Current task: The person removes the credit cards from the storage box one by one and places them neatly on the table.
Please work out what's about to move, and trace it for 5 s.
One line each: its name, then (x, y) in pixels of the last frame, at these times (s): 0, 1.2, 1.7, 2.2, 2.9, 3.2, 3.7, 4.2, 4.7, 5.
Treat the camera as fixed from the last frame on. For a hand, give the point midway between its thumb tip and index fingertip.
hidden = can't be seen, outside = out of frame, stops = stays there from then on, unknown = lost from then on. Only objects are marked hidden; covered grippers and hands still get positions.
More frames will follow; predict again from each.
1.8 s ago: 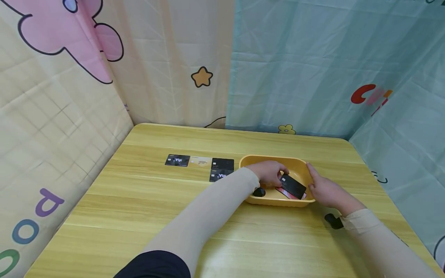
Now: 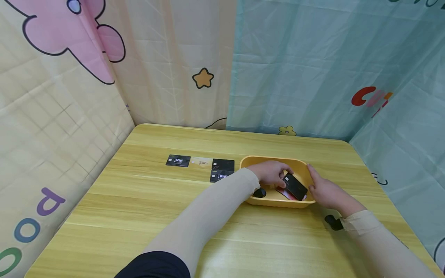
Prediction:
plain black card: (295, 187) (295, 187) (296, 185) (288, 172) (251, 158) (228, 160) (202, 168) (197, 174) stops
left hand: (289, 181) (290, 182) (290, 179) (282, 168) (242, 156) (219, 157) (194, 167) (188, 173) stops

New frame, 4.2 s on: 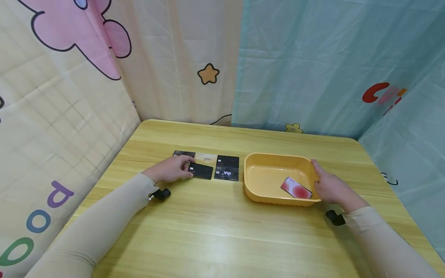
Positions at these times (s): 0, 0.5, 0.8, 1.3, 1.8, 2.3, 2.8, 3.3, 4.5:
left hand: (192, 170) (193, 171) (193, 171) (194, 171) (195, 172) (195, 172) (195, 172) (205, 162) (283, 165)

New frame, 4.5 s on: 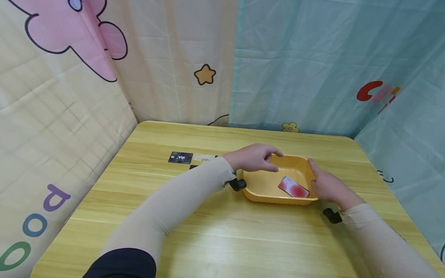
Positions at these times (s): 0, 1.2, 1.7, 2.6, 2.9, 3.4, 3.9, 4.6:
left hand: (280, 165) (292, 178) (285, 186) (286, 186) (286, 186) (287, 186) (288, 183) (288, 181)

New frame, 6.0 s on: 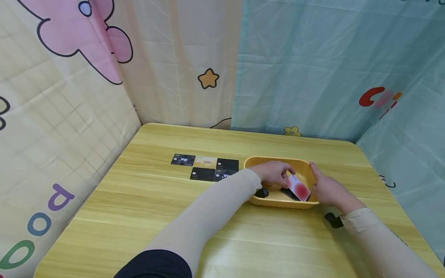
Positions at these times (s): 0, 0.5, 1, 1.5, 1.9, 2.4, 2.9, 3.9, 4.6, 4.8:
pink and white card: (299, 188) (299, 187) (299, 187) (299, 181) (293, 172) (284, 167) (269, 162) (217, 156) (187, 163) (183, 165)
left hand: (291, 182) (292, 181) (292, 181) (292, 175) (285, 166) (274, 162) (259, 158) (206, 154) (176, 161) (172, 164)

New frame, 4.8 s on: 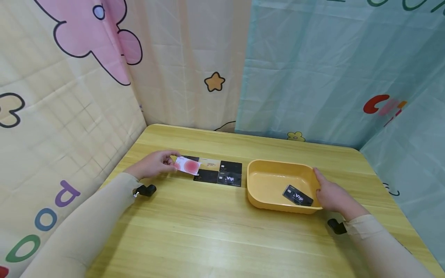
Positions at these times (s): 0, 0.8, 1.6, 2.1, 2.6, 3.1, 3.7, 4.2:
left hand: (177, 164) (170, 169) (172, 171) stops

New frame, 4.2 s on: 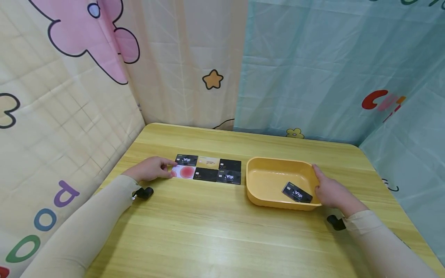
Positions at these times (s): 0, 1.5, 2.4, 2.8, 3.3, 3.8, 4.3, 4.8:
left hand: (173, 172) (173, 172) (185, 156) (219, 152) (264, 158) (286, 165) (293, 176) (292, 187)

